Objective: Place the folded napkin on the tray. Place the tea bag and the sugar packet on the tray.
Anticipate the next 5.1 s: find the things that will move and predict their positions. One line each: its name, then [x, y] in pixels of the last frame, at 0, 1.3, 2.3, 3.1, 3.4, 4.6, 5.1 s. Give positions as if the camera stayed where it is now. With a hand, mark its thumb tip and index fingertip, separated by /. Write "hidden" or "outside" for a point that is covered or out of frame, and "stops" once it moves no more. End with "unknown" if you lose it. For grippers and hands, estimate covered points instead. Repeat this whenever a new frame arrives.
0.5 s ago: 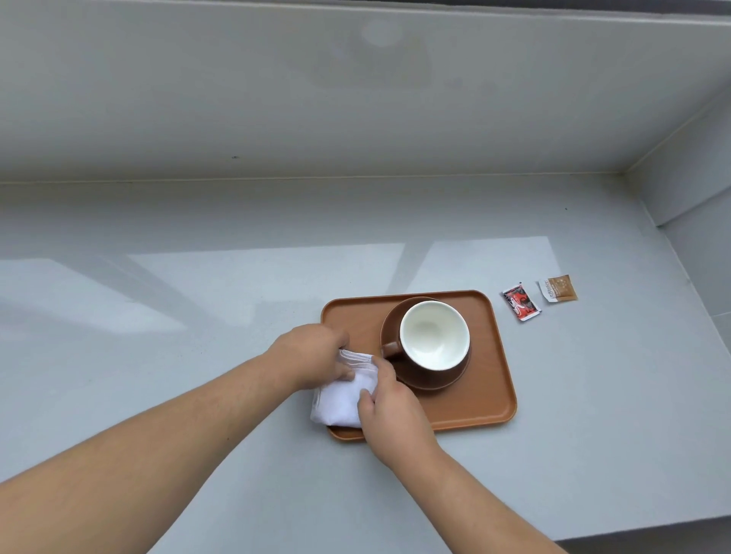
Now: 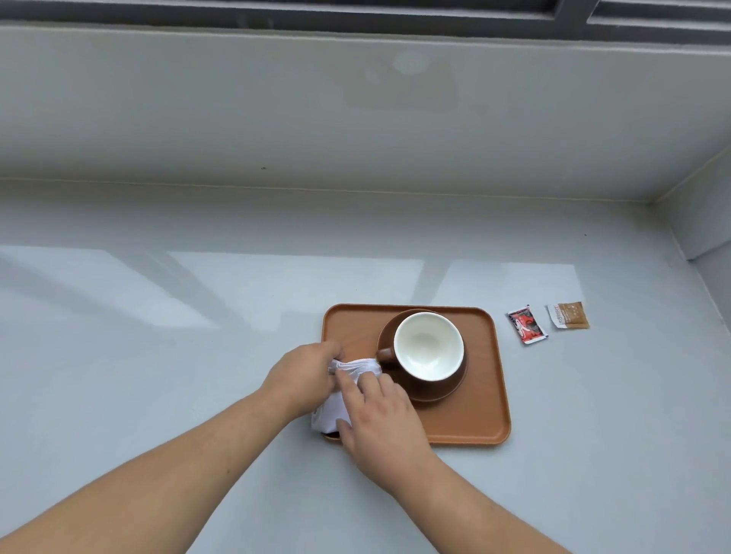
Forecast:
folded white napkin: [342, 396] [347, 392] [360, 398] [364, 391] [357, 392] stops
left hand: [340, 372]/[337, 367] [341, 416]/[343, 363] [336, 418]/[369, 364] [357, 414]/[372, 360] [341, 416]/[378, 365] [391, 327]/[378, 335] [426, 277]/[409, 290]
right hand: [341, 423]/[342, 373] [359, 413]/[353, 376] [408, 419]/[413, 414] [403, 409]/[412, 409] [405, 409]/[414, 411] [464, 367]/[477, 384] [508, 345]/[511, 362]

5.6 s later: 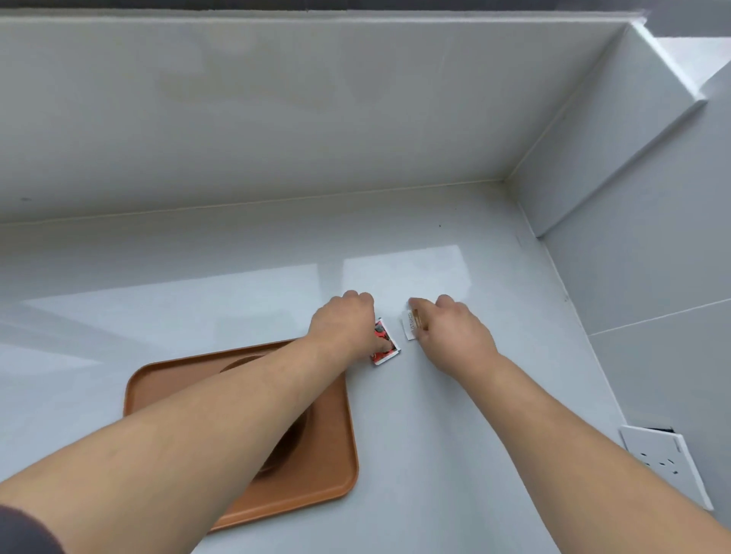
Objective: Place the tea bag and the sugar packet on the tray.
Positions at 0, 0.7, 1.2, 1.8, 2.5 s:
red tea bag packet: [383, 342] [301, 350] [298, 349] [297, 356] [299, 359]
brown and white sugar packet: [413, 323] [333, 358] [326, 353] [322, 358] [321, 360]
left hand: [388, 342]/[365, 314] [302, 341]/[294, 335] [296, 347]/[288, 328] [297, 345]/[289, 333] [298, 358]/[276, 331]
right hand: [427, 322]/[416, 299] [333, 353]/[353, 357] [328, 345]/[344, 348] [323, 349]/[340, 350] [322, 350]/[350, 362]

